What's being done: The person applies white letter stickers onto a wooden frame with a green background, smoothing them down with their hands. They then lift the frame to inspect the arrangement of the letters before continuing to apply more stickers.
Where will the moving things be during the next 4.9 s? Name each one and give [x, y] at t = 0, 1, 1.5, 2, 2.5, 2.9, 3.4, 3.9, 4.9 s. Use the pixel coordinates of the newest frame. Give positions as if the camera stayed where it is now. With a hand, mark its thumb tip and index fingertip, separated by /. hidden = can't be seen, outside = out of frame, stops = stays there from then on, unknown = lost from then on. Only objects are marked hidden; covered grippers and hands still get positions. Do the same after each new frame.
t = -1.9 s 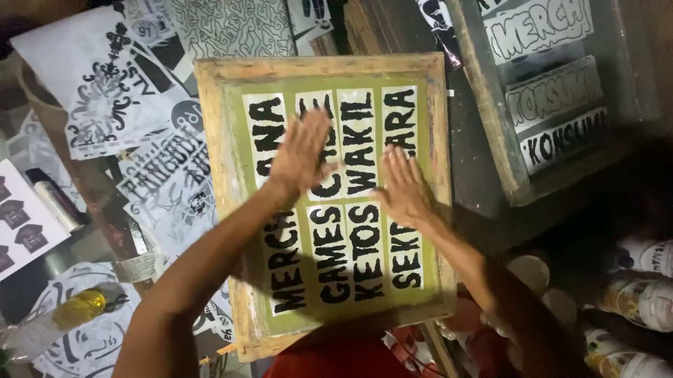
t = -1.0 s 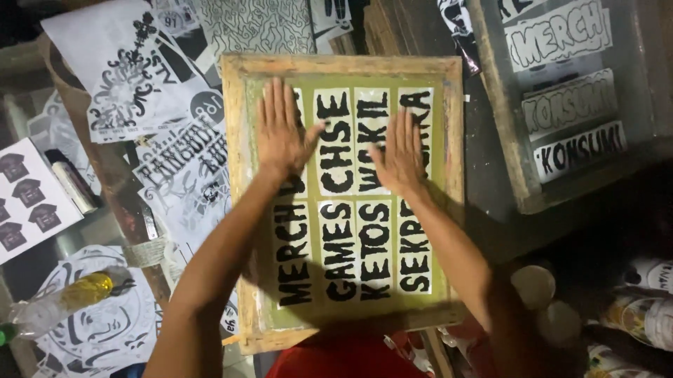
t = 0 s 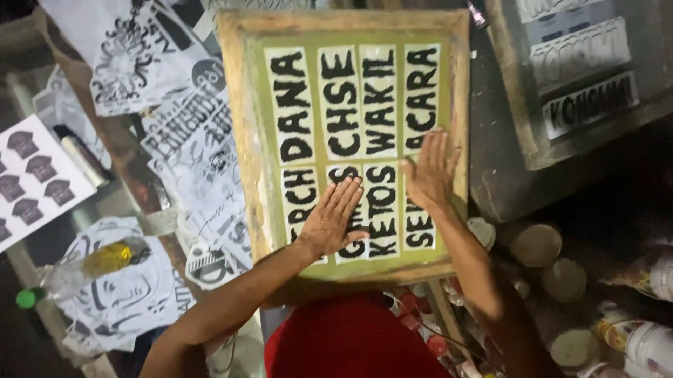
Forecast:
left hand: [370, 239]/[361, 189] [310, 255]/[313, 232] [345, 284]/[355, 238] [371, 280]/[372, 232] [308, 267]/[303, 229] [312, 238]/[300, 195] [303, 299]/[295, 254] [303, 306]/[296, 267] [254, 306]/[243, 287]
right hand: [402, 158]/[429, 133] [328, 267]/[353, 235] [399, 235]/[427, 214] [408, 253]/[434, 237] [313, 269]/[309, 258] [336, 253]/[340, 233] [324, 234]/[326, 235] [326, 230]/[325, 233] [317, 248]/[315, 245]

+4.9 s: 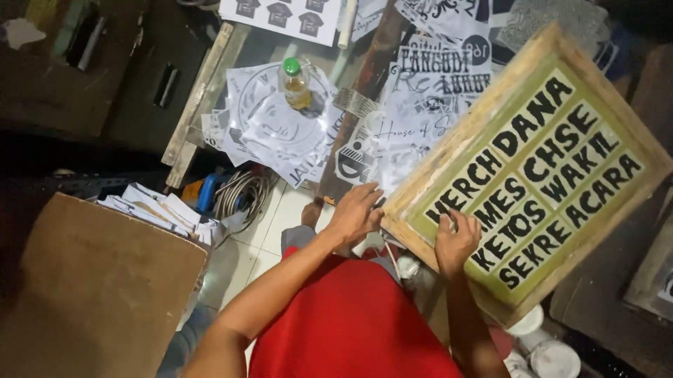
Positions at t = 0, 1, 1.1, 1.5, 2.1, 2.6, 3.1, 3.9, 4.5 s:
MERCH paper label: [459, 191] [459, 191] [459, 191] [464, 185] [482, 187] [462, 202] [459, 187] stops
left hand: [380, 212]/[381, 193] [368, 191]/[370, 179] [376, 195]/[376, 185] [391, 209]/[389, 196] [426, 213]/[430, 189] [433, 226]/[429, 215] [432, 211]/[426, 201] [429, 211]/[426, 207] [389, 214]/[388, 207]
right hand: [443, 216]/[448, 212] [429, 227]/[427, 221] [430, 226]/[427, 222] [432, 221]/[428, 220] [460, 226]/[457, 225] [498, 171]/[506, 161] [494, 148]/[495, 140] [493, 151]/[493, 142] [501, 152]/[501, 135]

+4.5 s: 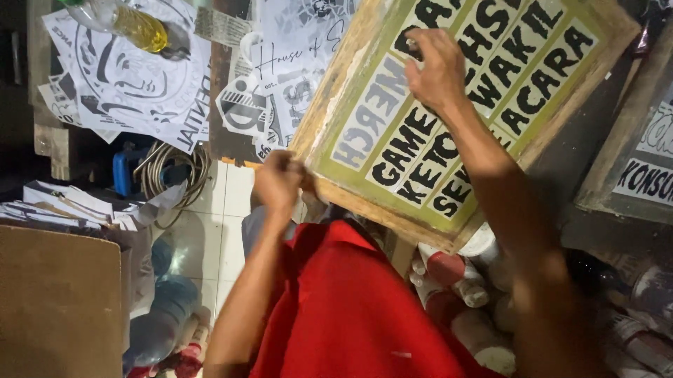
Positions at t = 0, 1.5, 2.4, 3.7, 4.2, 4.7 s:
left hand: [294, 164]/[293, 157] [371, 184]/[359, 147] [345, 152]/[353, 135] [357, 162]/[358, 136] [357, 163]/[357, 138] [354, 164]/[352, 135]
right hand: [412, 57]/[407, 32] [378, 122]/[400, 85] [383, 116]/[405, 81] [384, 184]/[383, 181] [384, 185]/[383, 185] [379, 181]/[380, 181]

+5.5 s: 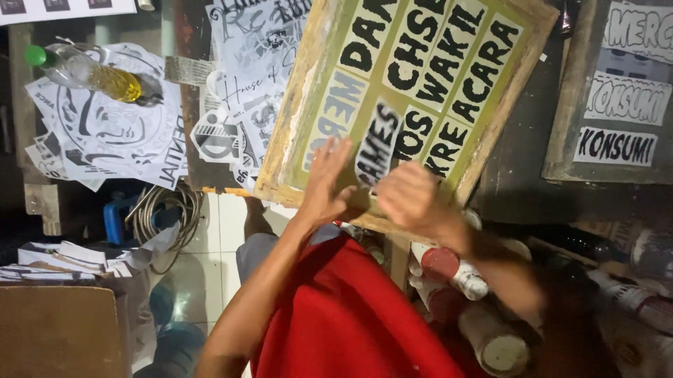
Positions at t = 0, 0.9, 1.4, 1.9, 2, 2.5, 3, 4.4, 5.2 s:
left hand: [356, 190]/[352, 142] [336, 183]/[334, 169] [332, 185]/[336, 172] [349, 209]/[348, 190] [351, 233]/[360, 194] [367, 233]/[361, 194] [362, 224]/[359, 185] stops
right hand: [375, 193]/[383, 201] [393, 93]/[395, 86] [390, 90]/[392, 84] [386, 118]/[387, 114] [379, 125]/[385, 120] [380, 124]/[386, 116] [378, 204]/[378, 201] [376, 198]/[376, 199] [382, 200]/[381, 202]

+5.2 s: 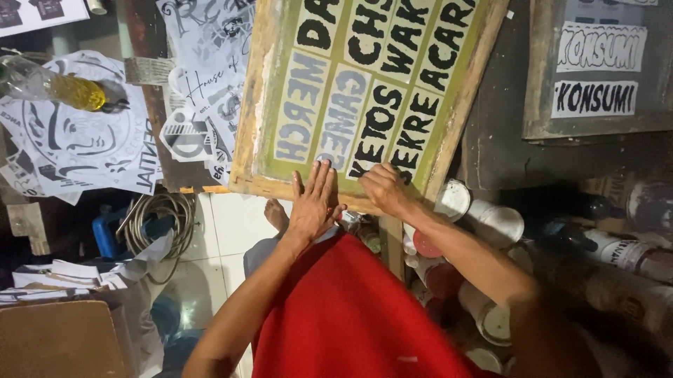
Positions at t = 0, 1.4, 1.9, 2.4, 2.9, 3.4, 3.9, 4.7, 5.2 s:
left hand: [347, 207]/[333, 169] [364, 178]/[348, 170] [353, 173]/[354, 176] [348, 176]/[350, 175] [350, 179]/[353, 172] [365, 200]/[376, 176] [380, 194]/[377, 163] [391, 183]/[385, 176] [390, 185]/[387, 177]
right hand: [363, 181]/[363, 183] [399, 84]/[401, 75] [398, 84]/[400, 77] [399, 81]/[399, 76] [405, 88]/[406, 81] [397, 184]/[393, 181] [411, 191]/[411, 189] [431, 99]/[430, 89] [434, 94]/[427, 84]

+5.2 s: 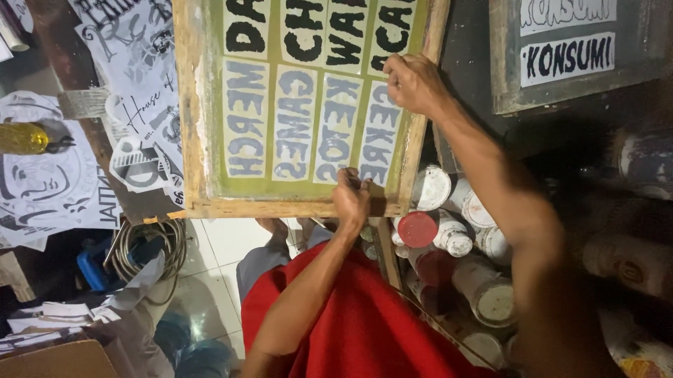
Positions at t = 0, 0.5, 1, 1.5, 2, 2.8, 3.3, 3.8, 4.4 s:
DANA paper label: [246, 18] [246, 18] [246, 18] [246, 18] [246, 18] [246, 18] outside outside outside
left hand: [363, 182]/[358, 174] [358, 185]/[353, 174] [319, 188]/[320, 153] [327, 191]/[328, 156] [304, 174]/[296, 139] [226, 108]/[220, 81] [229, 103]/[221, 80] [215, 70]/[207, 49] outside
right hand: [395, 79]/[385, 70] [400, 76]/[396, 65] [374, 141]/[384, 113] [373, 142]/[382, 114] [350, 130]/[353, 117] [256, 61]/[253, 65] [253, 58]/[250, 63] [250, 41]/[245, 38] [336, 16]/outside

